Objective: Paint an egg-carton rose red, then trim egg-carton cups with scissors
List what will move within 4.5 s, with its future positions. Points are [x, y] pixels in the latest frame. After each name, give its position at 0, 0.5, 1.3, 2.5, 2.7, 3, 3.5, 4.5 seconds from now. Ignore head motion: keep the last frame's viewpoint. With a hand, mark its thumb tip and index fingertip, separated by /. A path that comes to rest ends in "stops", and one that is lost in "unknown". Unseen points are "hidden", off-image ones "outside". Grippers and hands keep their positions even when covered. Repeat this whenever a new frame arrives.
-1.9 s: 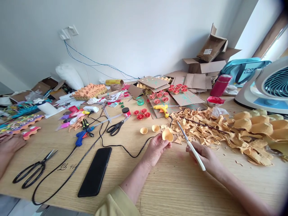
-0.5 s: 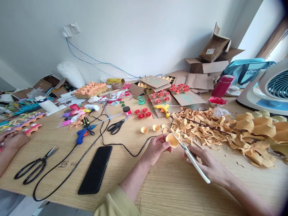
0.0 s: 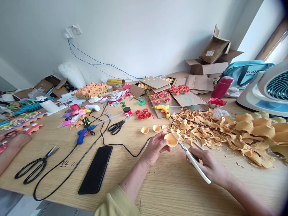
yellow egg-carton cup: [171, 140] [174, 145] [172, 144] [157, 130] [155, 129] [155, 129] [155, 130] [168, 138]
white-handled scissors: [189, 155] [189, 155] [188, 155] [192, 146] [189, 153] [180, 156] [200, 150] [188, 146]
left hand: [168, 140]/[170, 138] [172, 145]/[173, 143] [168, 141]/[170, 140] [155, 129]/[158, 128] [154, 129]/[155, 123] [153, 129]/[155, 123] [153, 130]/[156, 124] [174, 144]/[171, 132]
right hand: [184, 157]/[192, 166] [185, 158]/[188, 163] [183, 156]/[191, 165] [186, 149]/[194, 157] [183, 156]/[191, 165] [178, 157]/[193, 168] [197, 152]/[208, 160] [185, 150]/[188, 156]

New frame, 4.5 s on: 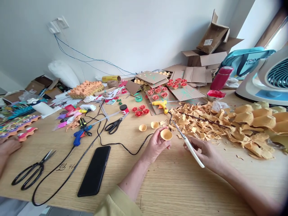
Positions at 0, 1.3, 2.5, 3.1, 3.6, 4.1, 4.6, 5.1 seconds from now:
yellow egg-carton cup: [166, 135] [165, 138] [170, 143] [169, 143] [168, 138] [167, 137] [171, 141] [171, 141]
white-handled scissors: [187, 142] [185, 145] [183, 147] [186, 148] [186, 147] stops
left hand: [173, 142]/[169, 129] [173, 143]/[167, 132] [178, 148]/[169, 139] [178, 149]/[170, 139] [175, 146]/[168, 134] [173, 144]/[168, 132] [175, 148]/[172, 136] [175, 148]/[172, 136]
right hand: [184, 146]/[187, 152] [183, 150]/[188, 155] [183, 155]/[186, 153] [184, 155]/[192, 157] [185, 154]/[194, 159] [186, 148]/[192, 155] [185, 151]/[190, 153] [187, 152]/[194, 156]

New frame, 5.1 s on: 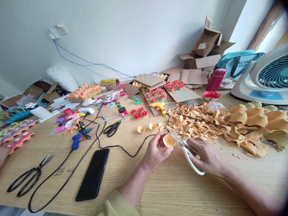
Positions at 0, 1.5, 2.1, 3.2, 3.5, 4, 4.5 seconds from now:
yellow egg-carton cup: [169, 141] [165, 138] [164, 140] [170, 144] [170, 143] [168, 140] [164, 138]
left hand: [172, 148]/[170, 136] [173, 145]/[165, 133] [174, 146]/[166, 136] [178, 151]/[172, 140] [178, 151]/[172, 141] [176, 148]/[168, 135] [173, 145]/[164, 134]

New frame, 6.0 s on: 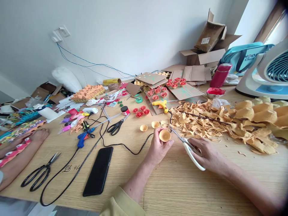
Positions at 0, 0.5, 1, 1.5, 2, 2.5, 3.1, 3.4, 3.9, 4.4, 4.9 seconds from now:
yellow egg-carton cup: [165, 136] [164, 135] [169, 136] [171, 139] [172, 139] [170, 139] [167, 136] [166, 134] [165, 133] [167, 136] [169, 137]
left hand: [175, 140]/[166, 131] [174, 140]/[165, 130] [176, 142]/[171, 131] [178, 145]/[174, 134] [178, 146]/[175, 135] [175, 146]/[174, 135] [169, 142]/[169, 132] [171, 141]/[168, 129] [172, 139]/[167, 130] [172, 143]/[169, 131] [174, 144]/[170, 133]
right hand: [186, 149]/[193, 154] [186, 148]/[193, 153] [185, 149]/[191, 152] [186, 151]/[187, 146] [186, 151]/[192, 152] [187, 152]/[195, 154] [187, 150]/[196, 154] [187, 145]/[197, 151] [186, 147]/[193, 152] [187, 148]/[193, 153] [186, 151]/[190, 152]

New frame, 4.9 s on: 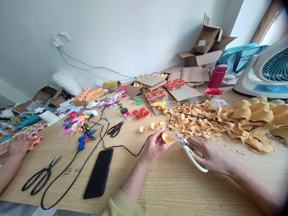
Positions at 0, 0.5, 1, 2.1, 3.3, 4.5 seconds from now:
yellow egg-carton cup: [168, 138] [170, 140] [169, 140] [172, 143] [168, 137] [163, 136]
left hand: [173, 144]/[169, 134] [174, 147]/[171, 135] [172, 146]/[171, 135] [175, 148]/[177, 140] [169, 141]/[170, 132] [171, 142]/[165, 132]
right hand: [186, 151]/[190, 152] [186, 151]/[192, 154] [188, 152]/[197, 156] [187, 153]/[195, 154] [187, 147]/[190, 152] [185, 150]/[192, 157]

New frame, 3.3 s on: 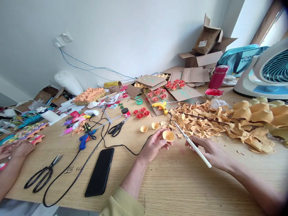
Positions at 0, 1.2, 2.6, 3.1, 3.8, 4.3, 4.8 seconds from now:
white-handled scissors: [191, 143] [188, 145] [184, 146] [185, 144] stops
left hand: [169, 141]/[171, 131] [171, 142]/[166, 132] [175, 145]/[165, 135] [174, 141]/[168, 130] [177, 144]/[170, 134] stops
right hand: [187, 147]/[190, 151] [185, 149]/[192, 156] [184, 153]/[186, 153] [184, 149]/[193, 155] [185, 152]/[189, 152] stops

